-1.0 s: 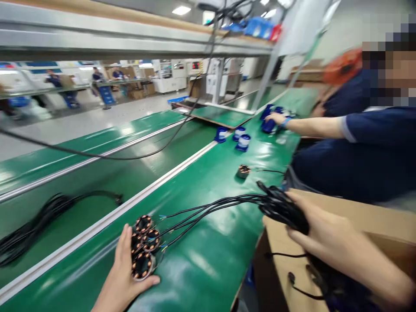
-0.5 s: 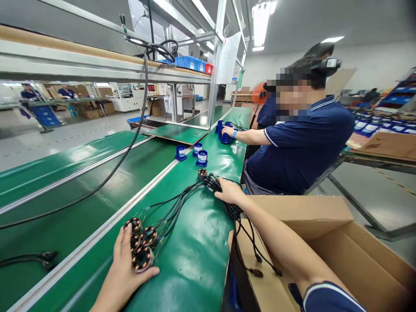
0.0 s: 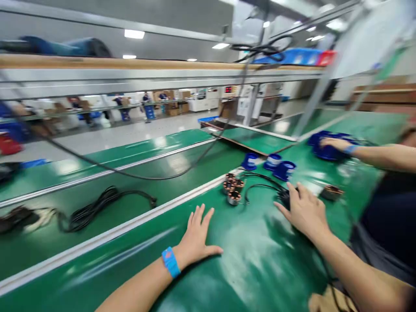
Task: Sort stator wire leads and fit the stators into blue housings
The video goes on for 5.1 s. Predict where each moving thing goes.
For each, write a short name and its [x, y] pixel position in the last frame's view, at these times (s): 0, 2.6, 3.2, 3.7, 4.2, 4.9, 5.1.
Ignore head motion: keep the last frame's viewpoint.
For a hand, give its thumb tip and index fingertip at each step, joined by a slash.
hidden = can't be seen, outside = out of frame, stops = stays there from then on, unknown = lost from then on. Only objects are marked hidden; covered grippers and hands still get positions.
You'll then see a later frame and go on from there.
stator with black cord: hidden [93, 235] outside outside outside stops
stator with black cord: hidden [101, 223] [84, 297] [84, 297] [84, 297] [93, 292] [82, 299]
left hand: [222, 256]/[212, 210] [93, 249]/[98, 230] outside outside outside [77, 308]/[94, 302] outside
right hand: [274, 199]/[286, 184] [234, 233]/[234, 225] [126, 301]/[120, 300] [88, 307]/outside [103, 278]/[106, 282] [111, 267]/[108, 276] [101, 282]/[106, 277]

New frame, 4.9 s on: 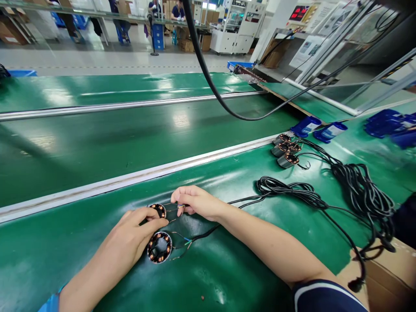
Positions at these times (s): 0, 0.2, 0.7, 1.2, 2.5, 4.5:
stator with black cord: [159, 247] [159, 247] [160, 241] stops
clear plastic bag: hidden hidden hidden hidden outside [40, 141]
left hand: [155, 225]/[168, 223] [154, 240]/[156, 231] [158, 258]/[159, 243] [53, 200]/[42, 196] [65, 161]/[57, 153] [22, 136]/[8, 131]
right hand: [173, 198]/[171, 204] [184, 211]/[179, 206] [199, 223]/[197, 217] [195, 167]/[197, 175] [172, 158]/[169, 158] [175, 162]/[174, 166]

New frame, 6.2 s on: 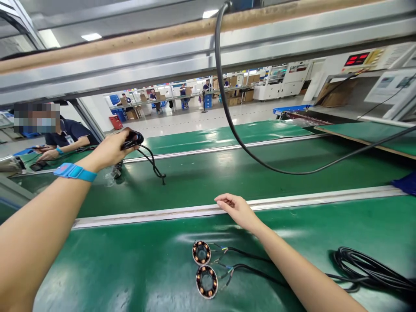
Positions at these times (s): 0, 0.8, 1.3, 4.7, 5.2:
stator with black cord: [118, 172] [152, 190] [169, 186] [220, 273] [223, 271]
stator with black cord: [115, 175] [140, 201] [159, 194] [215, 247] [217, 248]
clear plastic bag: hidden [172, 207] [217, 236] [174, 172] [174, 172]
left hand: [137, 147]/[131, 140] [287, 222]/[286, 216] [214, 247]/[210, 215] [219, 271]/[214, 250] [226, 294]/[232, 284]
right hand: [217, 201]/[215, 201] [329, 185]/[269, 228] outside/[275, 264] unknown

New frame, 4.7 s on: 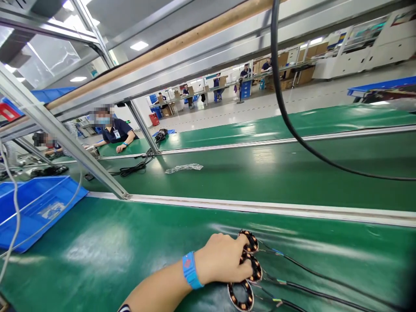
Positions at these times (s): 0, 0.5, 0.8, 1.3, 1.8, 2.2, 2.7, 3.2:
left hand: [251, 266]/[247, 245] [259, 289]/[267, 282] [259, 287]/[268, 289] [256, 289]/[270, 293] [250, 254]/[261, 251] [246, 244]/[265, 251] [247, 248]/[256, 252] [250, 249]/[257, 248]

